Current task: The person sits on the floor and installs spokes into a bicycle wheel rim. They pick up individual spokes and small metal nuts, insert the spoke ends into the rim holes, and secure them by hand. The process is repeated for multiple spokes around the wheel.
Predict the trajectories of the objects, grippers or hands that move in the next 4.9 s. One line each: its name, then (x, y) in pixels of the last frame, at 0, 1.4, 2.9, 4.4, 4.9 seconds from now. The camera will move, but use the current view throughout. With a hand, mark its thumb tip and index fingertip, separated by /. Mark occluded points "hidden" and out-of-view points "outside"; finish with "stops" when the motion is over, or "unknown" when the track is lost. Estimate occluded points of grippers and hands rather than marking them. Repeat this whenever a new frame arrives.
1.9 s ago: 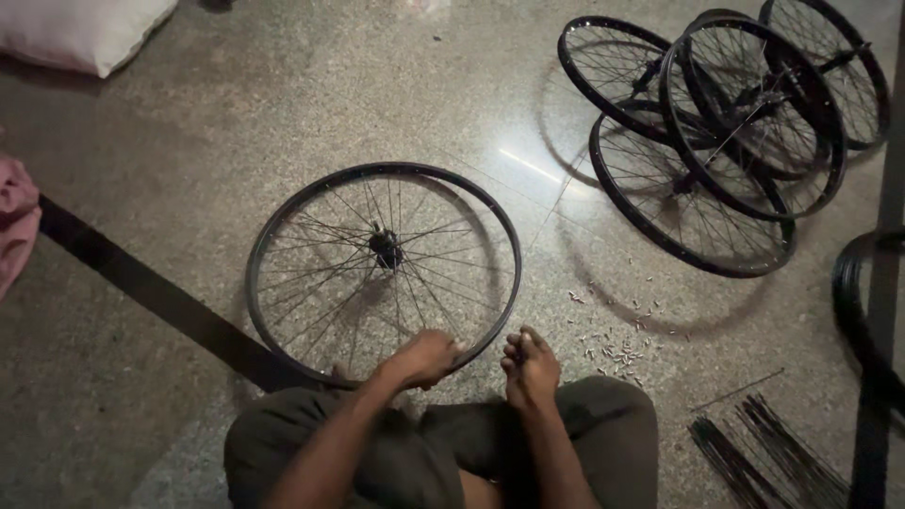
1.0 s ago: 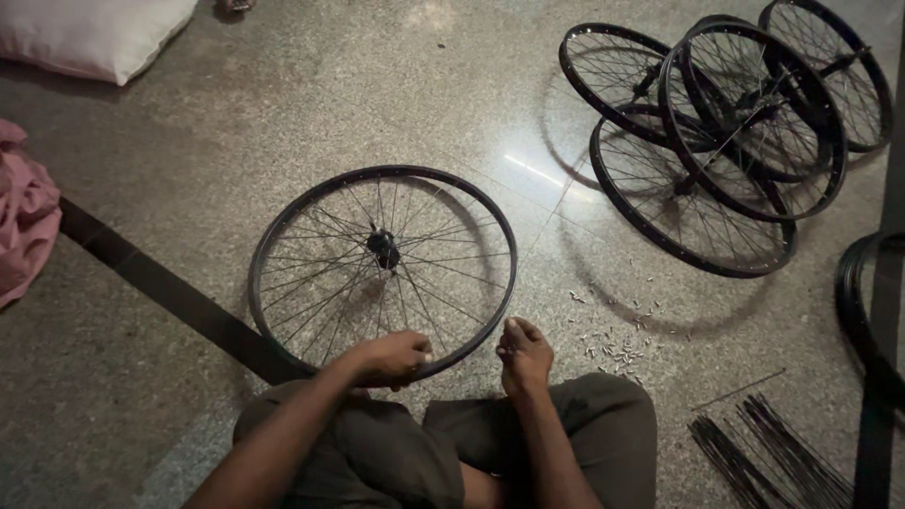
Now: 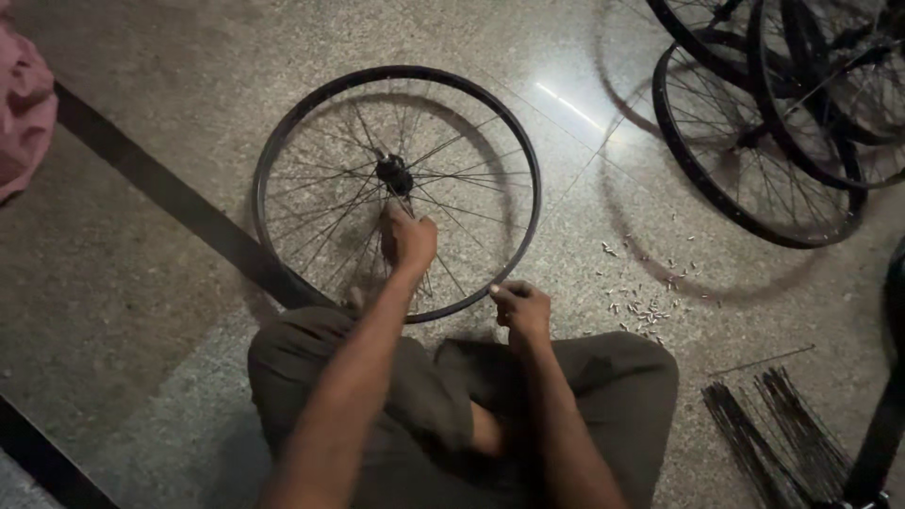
left hand: (423, 216)/(404, 209) (447, 201)/(446, 198) (454, 300)/(444, 296) (480, 283)/(477, 278) (473, 285)/(470, 278)
right hand: (493, 288)/(499, 293) (481, 300)/(488, 305) (495, 283)/(492, 288) (488, 308)/(490, 303) (481, 310)/(489, 305)

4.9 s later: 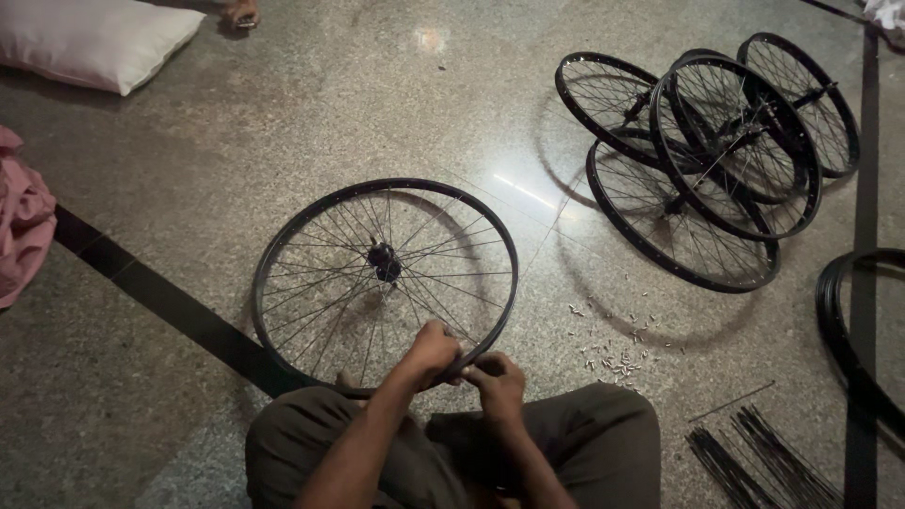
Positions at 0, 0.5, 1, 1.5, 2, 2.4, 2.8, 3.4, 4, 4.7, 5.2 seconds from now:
left hand: (457, 347)/(454, 342) (461, 338)/(446, 338) (470, 348)/(466, 352) (472, 346)/(464, 350) (476, 349)/(468, 353) (477, 351)/(474, 354) (467, 343)/(460, 354) (459, 342)/(444, 333) (464, 329)/(457, 330) (470, 337)/(465, 348) (473, 339)/(472, 352)
right hand: (468, 371)/(474, 365) (471, 366)/(476, 358) (472, 365)/(472, 360) (476, 363)/(477, 355) (480, 361)/(480, 356) (478, 361)/(480, 357) (477, 361)/(478, 355) (474, 363)/(475, 362) (446, 381)/(448, 379) (518, 345)/(514, 338) (494, 359)/(495, 352)

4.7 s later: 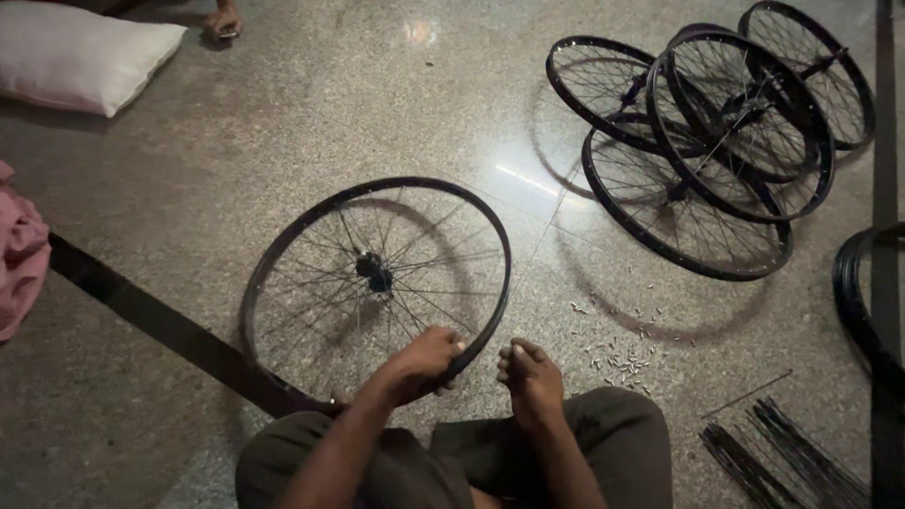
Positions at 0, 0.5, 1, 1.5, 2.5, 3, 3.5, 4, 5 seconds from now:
right hand: (517, 350)/(513, 342) (492, 367)/(493, 359) (482, 367)/(483, 360) (471, 371)/(473, 367) stops

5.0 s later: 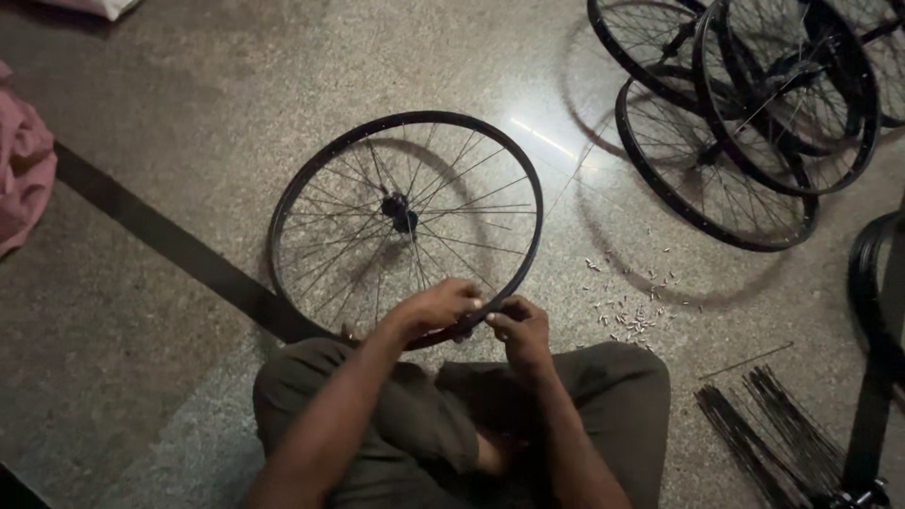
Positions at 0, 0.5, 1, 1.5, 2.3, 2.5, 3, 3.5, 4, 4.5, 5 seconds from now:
left hand: (484, 302)/(483, 312) (484, 306)/(472, 325) (440, 311)/(435, 308) (433, 230)/(402, 237) (401, 234)/(406, 235) (404, 229)/(411, 242) (426, 258)/(420, 247) (462, 308)/(459, 306) (481, 311)/(478, 317) (482, 294)/(480, 293) (481, 292)/(474, 288)
right hand: (490, 318)/(492, 312) (489, 324)/(492, 318) (552, 292)/(546, 287) (526, 280)/(517, 278) (521, 284)/(513, 281) (517, 289)/(511, 283) (523, 288)/(519, 287) (529, 289)/(523, 276) (536, 282)/(529, 280) (495, 312)/(495, 308) (494, 322)/(494, 313)

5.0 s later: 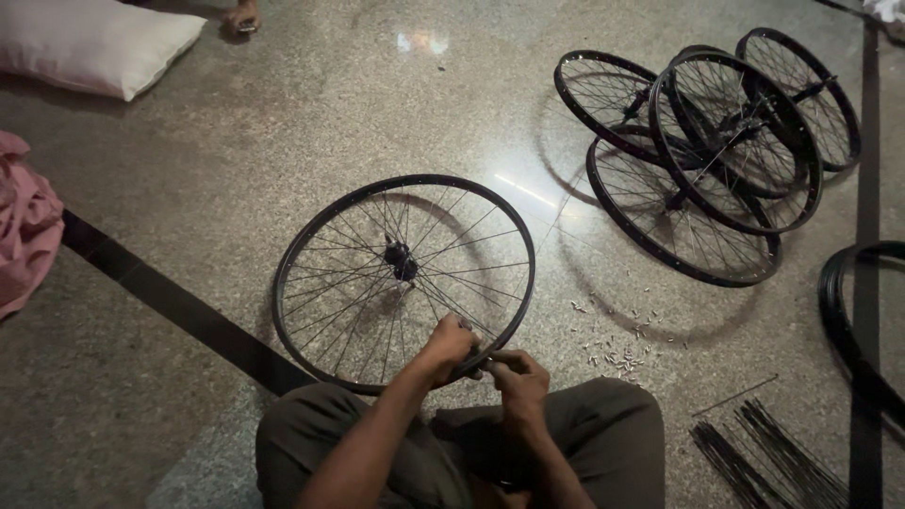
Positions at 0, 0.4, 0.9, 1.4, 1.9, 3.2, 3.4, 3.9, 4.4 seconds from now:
left hand: (479, 336)/(472, 332) (482, 335)/(477, 338) (482, 335)/(477, 339) (481, 336)/(478, 343) (479, 339)/(476, 346) (488, 347)/(485, 349) (486, 345)/(483, 347) (485, 342)/(477, 348) (487, 351)/(482, 360)

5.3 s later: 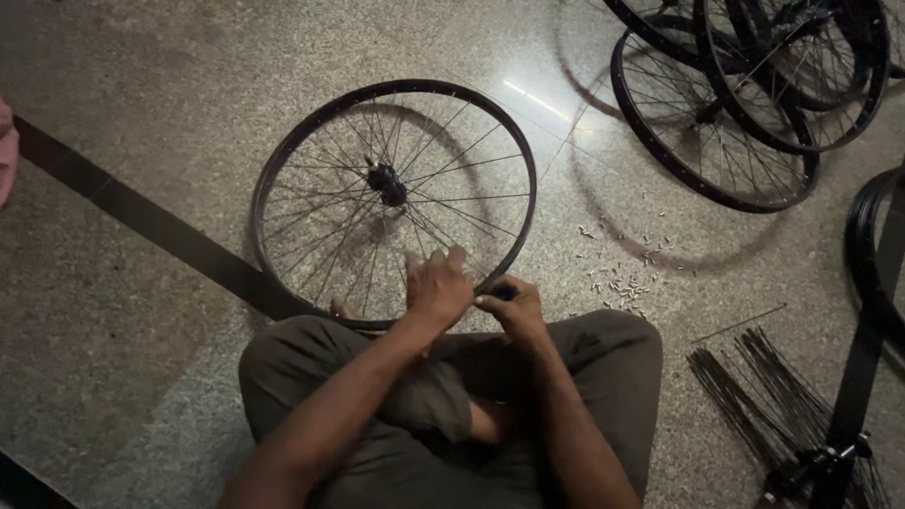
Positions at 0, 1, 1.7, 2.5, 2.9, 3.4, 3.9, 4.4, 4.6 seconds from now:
black spoked bicycle wheel: (390, 197) (391, 190) (404, 199) (429, 198) (425, 203) stops
left hand: (470, 271)/(461, 258) (478, 280)/(469, 269) (479, 298)/(473, 291) (480, 332)/(474, 331) (388, 155)/(392, 151) (348, 84)/(349, 71) (346, 86)/(344, 72) (348, 87)/(347, 76) (367, 76)/(362, 64)
right hand: (480, 299)/(484, 295) (459, 314)/(456, 310) (460, 257)/(466, 255) (445, 271)/(449, 273) (435, 280)/(439, 284) (430, 289)/(443, 296) stops

